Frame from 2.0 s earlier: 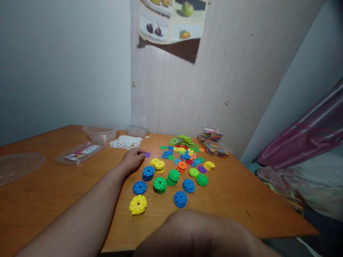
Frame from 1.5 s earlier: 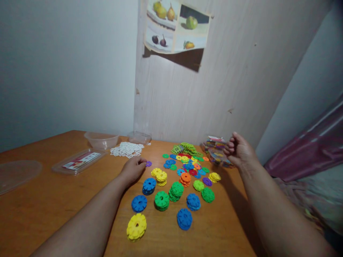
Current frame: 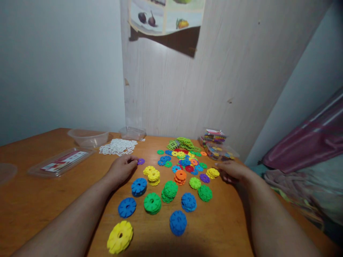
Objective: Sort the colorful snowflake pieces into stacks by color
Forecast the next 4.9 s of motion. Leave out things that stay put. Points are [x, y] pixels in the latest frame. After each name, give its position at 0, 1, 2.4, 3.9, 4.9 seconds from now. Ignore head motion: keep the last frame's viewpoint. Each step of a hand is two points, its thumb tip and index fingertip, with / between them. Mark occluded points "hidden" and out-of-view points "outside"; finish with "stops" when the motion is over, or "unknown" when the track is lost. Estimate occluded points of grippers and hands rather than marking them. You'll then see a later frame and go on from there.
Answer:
blue snowflake piece: hidden hidden hidden [187, 164] [172, 157]
left hand: [138, 163]/[138, 165] [139, 163]/[139, 164] [138, 163]/[139, 166] [139, 163]/[139, 165] [133, 162]/[137, 158]
right hand: [215, 166]/[220, 172] [211, 164]/[215, 167] [195, 165]/[197, 162] [189, 166]/[188, 162] [173, 161]/[174, 158]

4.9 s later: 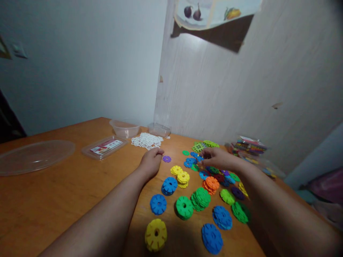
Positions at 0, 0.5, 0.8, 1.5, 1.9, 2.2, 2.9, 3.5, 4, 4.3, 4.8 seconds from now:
blue snowflake piece: [200, 159] [177, 160] [176, 161] [176, 161] hidden hidden hidden hidden hidden hidden hidden
blue snowflake piece: hidden hidden hidden [188, 163] [176, 160] [177, 162] [177, 162] hidden hidden hidden hidden
blue snowflake piece: hidden hidden hidden hidden hidden [186, 164] [186, 162] [177, 161] stops
right hand: [202, 164]/[201, 161] [178, 165]/[179, 161] [181, 159]/[181, 157] [191, 164]/[192, 163] [177, 164]/[179, 161] [187, 166]/[187, 161] [189, 166]/[190, 161] [181, 158]/[184, 161] [191, 161]/[200, 161] [192, 163]/[199, 162] [184, 153]/[190, 157]

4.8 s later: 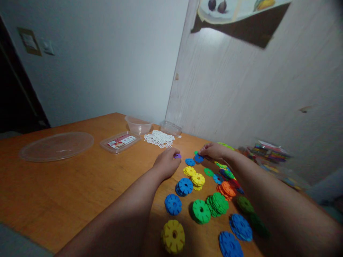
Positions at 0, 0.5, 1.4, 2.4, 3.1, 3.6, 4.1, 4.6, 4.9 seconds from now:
blue snowflake piece: [198, 158] [191, 162] stops
green snowflake piece: [208, 172] [208, 172] [202, 155] [198, 154] stops
yellow snowflake piece: hidden hidden hidden [212, 158] [198, 164] [190, 170] stops
yellow snowflake piece: hidden hidden hidden hidden hidden hidden [220, 163] [214, 164] [200, 163]
right hand: [197, 154]/[203, 158] [199, 159]/[204, 160] [203, 153]/[207, 156] [214, 163]/[216, 161] [201, 162]/[204, 165] [204, 159]/[206, 159] [218, 167]/[224, 165] [216, 159]/[220, 162] [202, 161]/[207, 163]

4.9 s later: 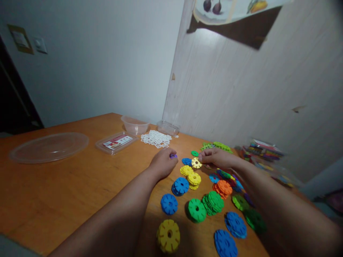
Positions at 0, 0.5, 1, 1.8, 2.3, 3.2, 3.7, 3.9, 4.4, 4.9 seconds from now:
yellow snowflake piece: [197, 163] [187, 169] stops
lime green snowflake piece: hidden [208, 164] [207, 165] [197, 164] [200, 165] [198, 167] stops
green snowflake piece: hidden hidden hidden hidden hidden [217, 162] [207, 166] [208, 165] [199, 153] [195, 153]
right hand: [199, 160]/[203, 163] [204, 156]/[207, 158] [206, 168]/[212, 166] [196, 161]/[199, 161] [200, 162]/[203, 163] [215, 166]/[220, 165] [207, 162]/[210, 165] [208, 161]/[212, 164] [198, 153]/[203, 157] [196, 155]/[199, 156]

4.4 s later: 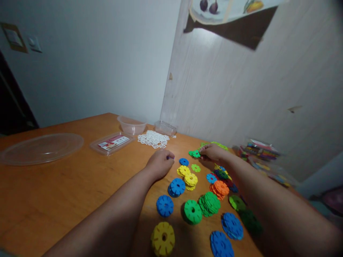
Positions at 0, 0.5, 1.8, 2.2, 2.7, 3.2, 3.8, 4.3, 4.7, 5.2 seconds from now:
blue snowflake piece: hidden hidden [204, 158] [186, 161] [184, 162] [184, 162] hidden hidden hidden hidden
blue snowflake piece: [200, 155] [200, 155] [200, 155] [200, 155] [200, 155] [202, 157] [185, 160] stops
right hand: [196, 153]/[200, 157] [193, 155]/[196, 157] [204, 162]/[208, 163] [188, 164]/[188, 162] [202, 159]/[201, 158] [201, 159]/[204, 157] [195, 152]/[196, 154] [224, 165]/[227, 166] [220, 167]/[225, 165] [222, 161]/[227, 164]

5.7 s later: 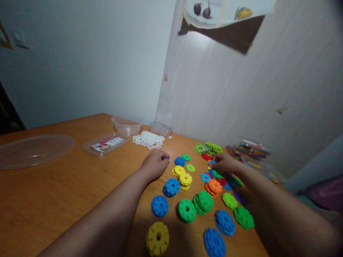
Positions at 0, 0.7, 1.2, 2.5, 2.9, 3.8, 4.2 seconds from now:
blue snowflake piece: [212, 163] [184, 159] [179, 161] stops
green snowflake piece: [217, 174] [217, 174] [217, 174] [198, 159] [187, 157] stops
right hand: [210, 167]/[215, 164] [183, 155]/[187, 158] [203, 156]/[208, 157] [196, 155]/[201, 158] [187, 153]/[192, 157] [210, 175]/[218, 174] [210, 166]/[216, 166]

